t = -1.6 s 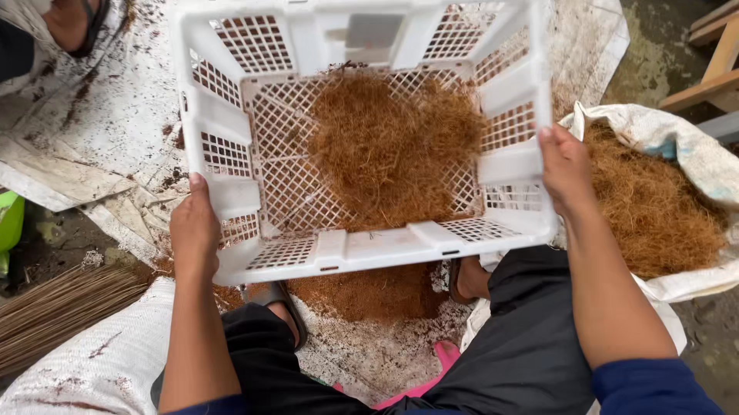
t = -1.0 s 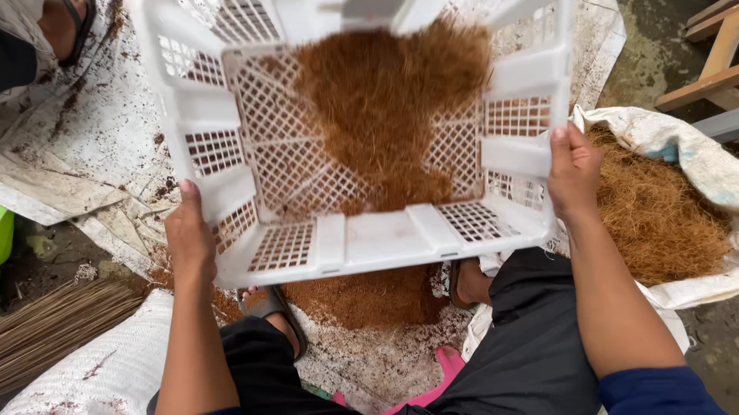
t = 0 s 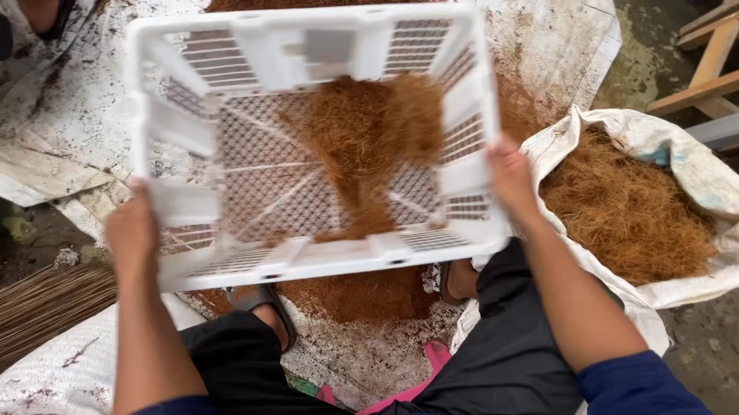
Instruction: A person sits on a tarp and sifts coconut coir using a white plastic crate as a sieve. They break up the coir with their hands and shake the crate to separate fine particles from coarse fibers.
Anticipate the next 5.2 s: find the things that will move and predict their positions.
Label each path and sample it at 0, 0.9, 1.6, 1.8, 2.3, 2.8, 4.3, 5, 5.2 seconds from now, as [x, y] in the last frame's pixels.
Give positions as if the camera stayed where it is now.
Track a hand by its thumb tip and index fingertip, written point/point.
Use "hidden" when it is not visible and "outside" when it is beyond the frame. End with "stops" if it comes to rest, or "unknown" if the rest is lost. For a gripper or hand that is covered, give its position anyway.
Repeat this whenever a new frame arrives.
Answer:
white plastic crate: [321, 150] [360, 204] [353, 198] [354, 199] [354, 198] [355, 201] [350, 188] [338, 137] [329, 128]
clump of coarse coir fibers: [367, 136] [373, 187] [364, 187] [366, 187] [357, 190] [357, 195] [313, 116] stops
left hand: [180, 192]/[198, 227] [287, 268]/[255, 259] [289, 257]/[258, 255] [288, 254]/[257, 253] [287, 252]/[256, 251] [286, 253]/[257, 253] [182, 239]/[180, 254] [162, 178]/[195, 216] [158, 169]/[188, 203]
right hand: [509, 140]/[502, 139] [342, 246]/[344, 220] [354, 196]/[358, 190] [353, 187]/[353, 204] [325, 199]/[349, 217] [353, 200]/[357, 197] [505, 165]/[505, 158] [524, 116]/[509, 122] [509, 103]/[494, 119]

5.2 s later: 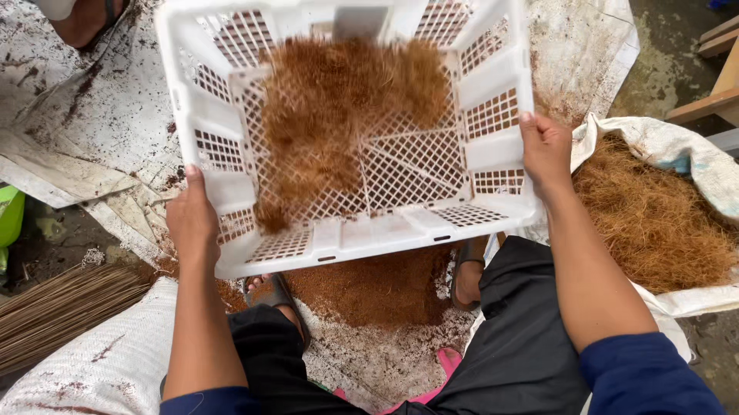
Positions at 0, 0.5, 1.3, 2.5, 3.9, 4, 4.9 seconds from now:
white plastic crate: [350, 133] [343, 102] [348, 113] [379, 202] [375, 200] [374, 204] [380, 160]
clump of coarse coir fibers: [335, 110] [335, 110] [335, 110] [356, 154] [394, 132] stops
left hand: [189, 168]/[214, 201] [163, 170]/[198, 207] [185, 168]/[206, 210] [291, 242]/[277, 243] [296, 241]/[277, 241] [294, 238]/[276, 242] [216, 197]/[229, 236]
right hand: [527, 111]/[511, 127] [554, 101]/[535, 114] [531, 109]/[513, 113] [370, 169]/[372, 164] [463, 195]/[486, 184] [475, 217]/[496, 224] [568, 151]/[551, 152]

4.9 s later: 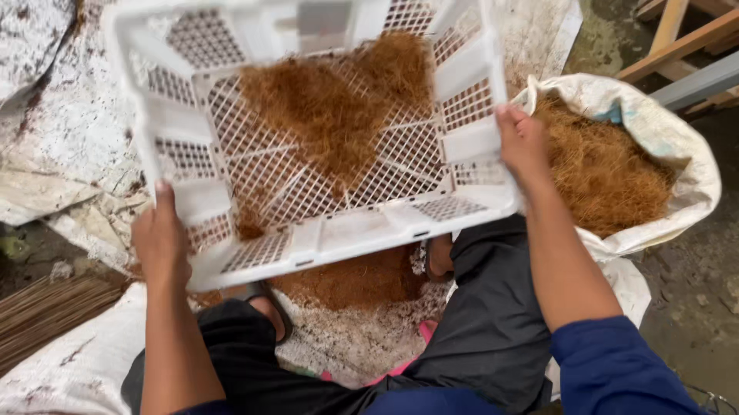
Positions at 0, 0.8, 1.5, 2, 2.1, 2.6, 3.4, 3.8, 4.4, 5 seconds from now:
white plastic crate: [321, 133] [299, 95] [311, 101] [324, 135] [320, 120] [330, 154] [322, 119] [331, 135] [333, 137] [331, 144]
left hand: [162, 181]/[181, 220] [129, 171]/[157, 212] [139, 173]/[181, 212] [161, 180]/[191, 216] [150, 186]/[189, 222] [171, 192]/[196, 219] [155, 189]/[189, 220] [165, 190]/[202, 217] [164, 181]/[200, 219] [175, 187]/[211, 228]
right hand: [498, 109]/[486, 113] [507, 85]/[492, 95] [512, 95]/[498, 110] [488, 105]/[482, 123] [499, 98]/[488, 121] [484, 114]/[478, 129] [500, 105]/[489, 119] [491, 110]/[482, 120] [500, 109]/[491, 123] [490, 118]/[480, 132]

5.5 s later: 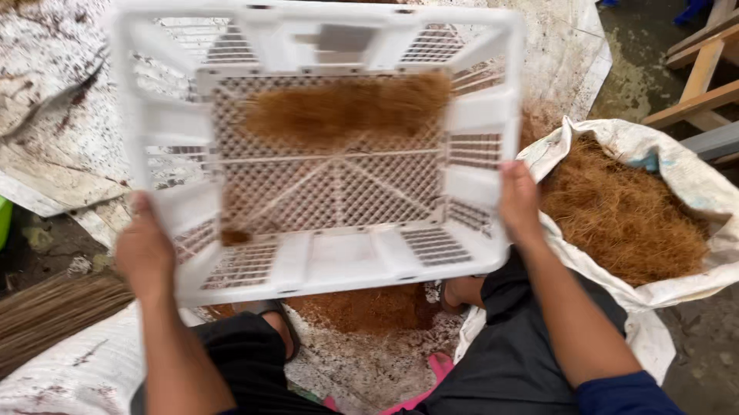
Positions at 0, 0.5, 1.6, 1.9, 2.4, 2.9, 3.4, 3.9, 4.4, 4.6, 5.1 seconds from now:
white plastic crate: [326, 152] [380, 172] [361, 157] [362, 163] [368, 154] [371, 208] [387, 225] [398, 226] [390, 229] [387, 224] [385, 223]
clump of coarse coir fibers: [344, 111] [344, 111] [344, 111] [344, 111] [344, 111] [344, 111] [344, 111] [344, 111] [295, 183] [302, 193] [350, 197]
left hand: [132, 194]/[170, 243] [200, 211]/[225, 251] [214, 207]/[236, 240] [214, 214]/[236, 249] [216, 210]/[241, 247] [260, 237]/[274, 263] [304, 243]/[297, 269] [309, 249]/[302, 273] [305, 250]/[295, 272] [305, 248]/[295, 271] [301, 249]/[288, 272]
right hand: [506, 166]/[498, 172] [515, 151]/[507, 164] [523, 145]/[513, 158] [531, 146]/[520, 159] [542, 145]/[530, 155] [475, 191]/[491, 190] [328, 197]/[324, 186] [326, 181]/[322, 179] [347, 244]/[331, 225] [361, 236]/[339, 219] [378, 218]/[387, 205]

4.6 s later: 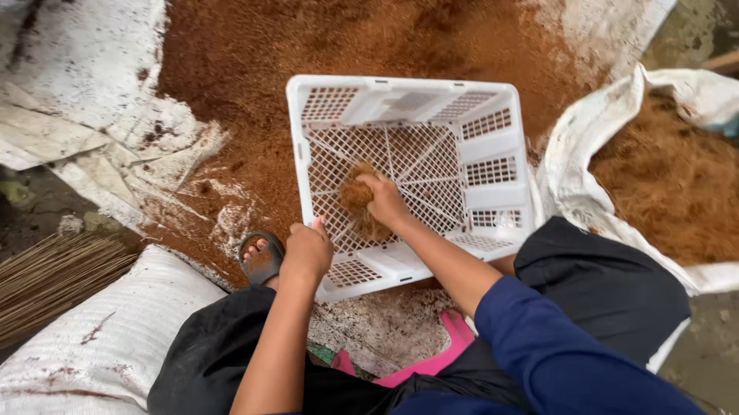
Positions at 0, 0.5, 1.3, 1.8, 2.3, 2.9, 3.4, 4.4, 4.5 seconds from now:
clump of coarse coir fibers: [364, 202] [412, 188] [524, 158] outside hidden hidden hidden hidden hidden
white sack of coarse fibers: [652, 182] [652, 182] [652, 182] [629, 183] [691, 253] [650, 227] [635, 224] [693, 266] [687, 268]
left hand: [323, 218]/[309, 241] [319, 219]/[303, 242] [347, 209]/[306, 208] [569, 165]/[544, 162] [701, 278]/[666, 285] [628, 235]/[590, 228] [683, 172]/[695, 98] outside/[733, 169] outside/[712, 169]
right hand: [379, 200]/[356, 180] [400, 181]/[409, 166] [501, 163]/[514, 119] [677, 206]/[707, 173] [646, 273]/[685, 231] [612, 237]/[611, 220] [628, 250]/[670, 218] [615, 202]/[650, 178] [601, 193]/[624, 182]

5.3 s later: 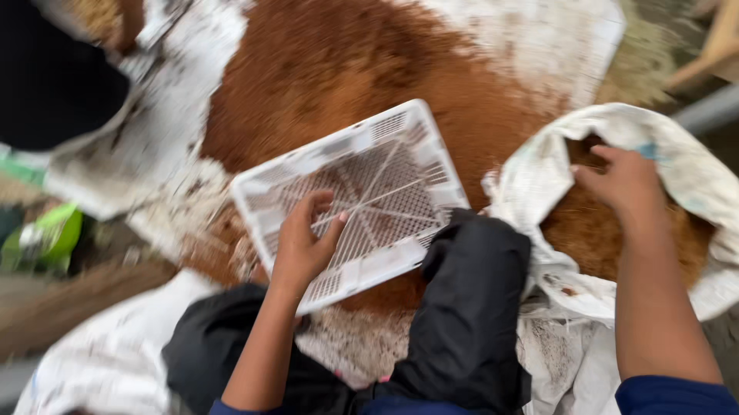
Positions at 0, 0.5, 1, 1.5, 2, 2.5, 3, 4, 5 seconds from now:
lump of unsifted brown coir: hidden hidden hidden hidden hidden outside outside [241, 166] [327, 141]
left hand: [343, 215]/[334, 196] outside outside [117, 393]/[98, 406] outside outside outside [244, 184]/[187, 140] [341, 153]/[312, 125]
right hand: [574, 171]/[594, 150] [119, 388]/[107, 392] [167, 389]/[184, 353] [160, 395]/[181, 368] outside/[129, 410] outside outside [275, 206]/[247, 134] [335, 187]/[326, 100]

